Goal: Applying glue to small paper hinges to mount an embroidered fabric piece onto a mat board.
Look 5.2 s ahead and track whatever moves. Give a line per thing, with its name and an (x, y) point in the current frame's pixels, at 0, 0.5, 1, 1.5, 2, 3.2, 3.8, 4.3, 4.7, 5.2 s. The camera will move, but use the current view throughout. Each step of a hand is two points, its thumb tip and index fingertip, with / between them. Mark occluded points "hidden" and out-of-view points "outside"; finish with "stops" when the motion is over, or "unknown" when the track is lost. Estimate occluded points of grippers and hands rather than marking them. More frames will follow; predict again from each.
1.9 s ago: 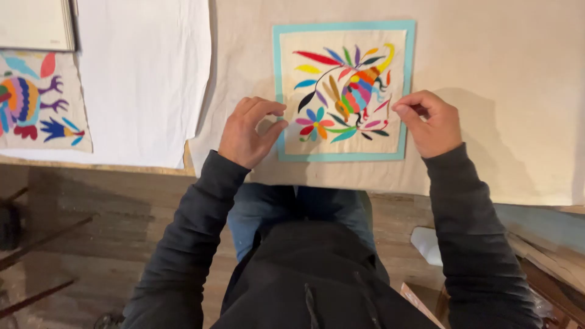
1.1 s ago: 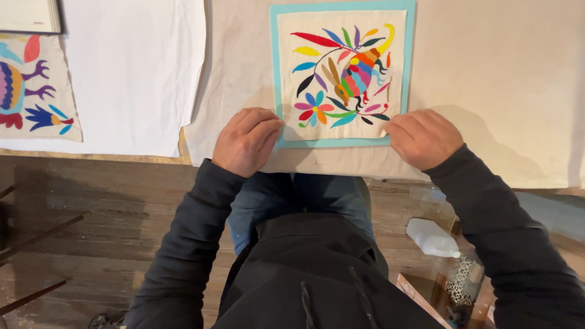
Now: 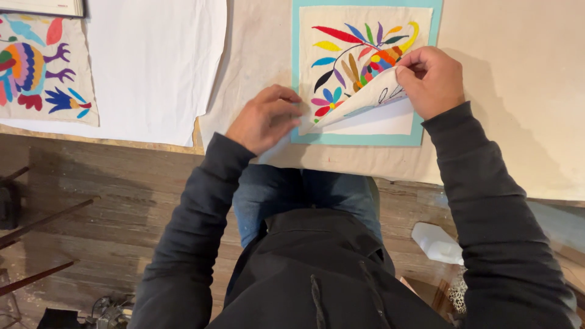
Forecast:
embroidered armadillo fabric square: (364, 69) (365, 68) (364, 69) (356, 70) (360, 70) (361, 70) (362, 70) (365, 71) (365, 69) (356, 57)
turquoise-bordered mat board: (365, 71) (365, 71) (365, 71) (365, 71) (365, 71) (365, 71) (365, 71) (365, 71) (365, 71) (356, 55)
left hand: (297, 125)/(299, 116) (303, 135)/(300, 129) (303, 133)/(301, 126) (299, 135)/(312, 121) (296, 136)/(300, 123) (303, 124)/(302, 122) (301, 118)/(303, 116) (310, 130)/(311, 110) (308, 149)/(311, 107) (279, 74)/(271, 49)
right hand: (401, 68)/(404, 66) (402, 67)/(404, 65) (402, 70)/(404, 65) (402, 65)/(406, 60) (400, 74)/(398, 68) (401, 65)/(403, 60) (403, 64)/(405, 56) (419, 107)/(413, 100) (444, 61)/(450, 37) (454, 93)/(463, 83)

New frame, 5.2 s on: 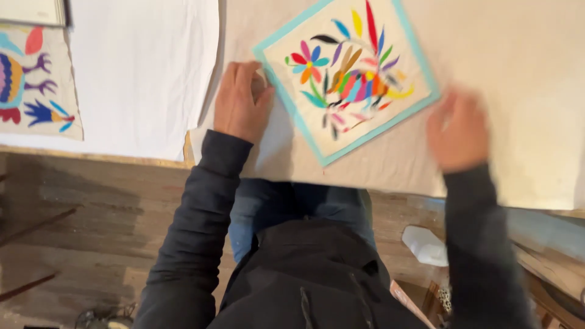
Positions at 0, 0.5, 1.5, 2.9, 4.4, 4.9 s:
embroidered armadillo fabric square: (346, 75) (339, 74) (348, 114) (347, 106) (348, 83) (345, 80)
turquoise-bordered mat board: (346, 75) (339, 74) (348, 114) stops
left hand: (268, 92)/(259, 68) (282, 114)/(268, 82) (305, 60)/(282, 31) (283, 173)/(292, 160) (293, 65)/(277, 39) (292, 62)/(281, 40)
right hand: (442, 109)/(450, 100) (414, 114)/(444, 86) (409, 62)/(439, 41) (403, 175)/(396, 165) (409, 72)/(420, 77) (408, 73)/(426, 71)

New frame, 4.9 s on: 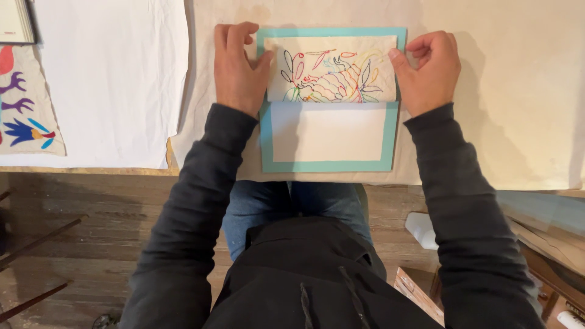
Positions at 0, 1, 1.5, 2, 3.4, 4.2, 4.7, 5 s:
embroidered armadillo fabric square: (331, 70) (345, 77) stops
white glue jar with wooden stick: hidden hidden hidden outside (527, 73) (550, 73) stops
roll of white tape: hidden hidden hidden hidden hidden (346, 186) (330, 204) (339, 214)
left hand: (272, 55)/(259, 32) outside outside outside unknown
right hand: (393, 59)/(410, 55) outside unknown

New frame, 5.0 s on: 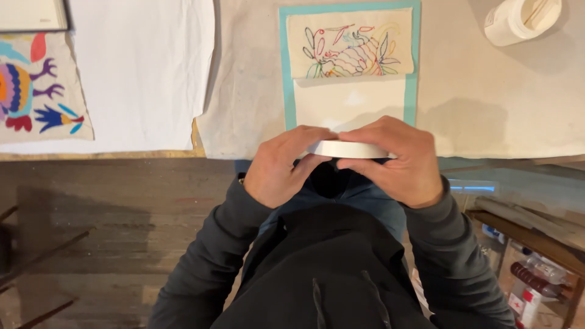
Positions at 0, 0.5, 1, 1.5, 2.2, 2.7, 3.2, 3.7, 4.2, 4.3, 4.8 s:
roll of white tape: (347, 150) (351, 154) (338, 145) (346, 108) (341, 126) (321, 116) (320, 117) (310, 133) (312, 132) (312, 132) (306, 127)
orange and black utility knife: hidden hidden hidden hidden hidden hidden hidden (368, 115) (363, 113) (363, 114) (356, 108)
left hand: (324, 158)/(328, 134) (337, 163)/(341, 137) (342, 157)/(344, 130) (347, 130)/(351, 109) (341, 122)/(347, 108) (314, 112)/(324, 101) (319, 111)/(319, 85) (315, 124)/(315, 93) (317, 127)/(319, 93) (318, 127)/(320, 94) (314, 120)/(316, 89)
right hand: (345, 166)/(350, 133) (355, 167)/(361, 137) (356, 148)/(352, 126) (356, 139)/(362, 113) outside unknown

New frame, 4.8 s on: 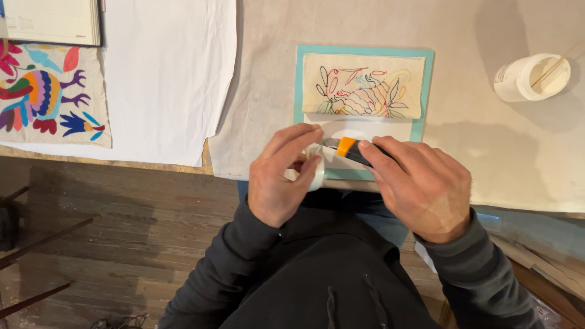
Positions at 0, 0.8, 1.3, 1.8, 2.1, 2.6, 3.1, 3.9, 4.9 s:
roll of white tape: (310, 164) (261, 110) (263, 115) stops
orange and black utility knife: (359, 153) (482, 135) (488, 139) stops
small square of white tape: hidden hidden hidden hidden (312, 146) (351, 145) (389, 144) (353, 103) (316, 59)
left hand: (318, 159)/(322, 132) (267, 142)/(276, 123) (280, 152)/(280, 129) (295, 158)/(298, 135) (310, 158)/(316, 138) (354, 161)/(360, 141) (367, 153)/(367, 138) (335, 129)/(332, 121) (295, 83)/(311, 66)
right hand: (381, 168)/(368, 143) (471, 144)/(493, 131) (382, 149)/(374, 129) (380, 146)/(376, 137) (378, 151)/(373, 129) (389, 153)/(377, 139) (418, 144)/(395, 143) (359, 107)/(360, 108) (317, 58)/(329, 64)

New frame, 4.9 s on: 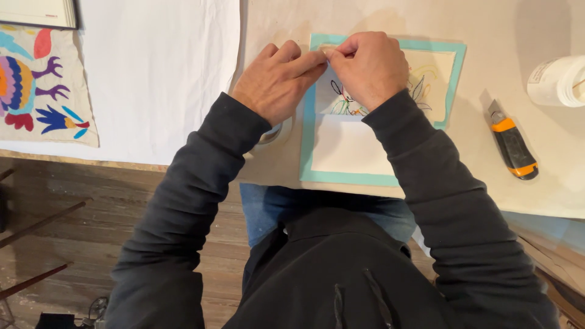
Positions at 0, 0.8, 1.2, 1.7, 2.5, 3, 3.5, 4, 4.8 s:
roll of white tape: (269, 133) (269, 133) (257, 127) (307, 176) (283, 193) (296, 201) (295, 212) (291, 211) (298, 212)
orange and black utility knife: (512, 142) (512, 142) (512, 142) (512, 142) (512, 142) (499, 157) (350, 185) (339, 182) (333, 180)
small square of white tape: (327, 52) (324, 63) (322, 70) stops
left hand: (303, 79)/(322, 60) (306, 82)/(320, 61) (269, 168)/(269, 127) (302, 182)/(306, 150) (291, 183)/(295, 165) (293, 177)/(297, 150) (300, 181)/(303, 149) (298, 181)/(303, 151) (296, 179)/(304, 150)
right hand: (328, 50)/(341, 57) (360, 42)/(374, 54) (385, 126)/(394, 133) (324, 166)/(325, 149) (385, 150)/(391, 136) (491, 163)/(506, 148) (369, 200)/(356, 180) (351, 197)/(342, 172) (347, 192)/(338, 168)

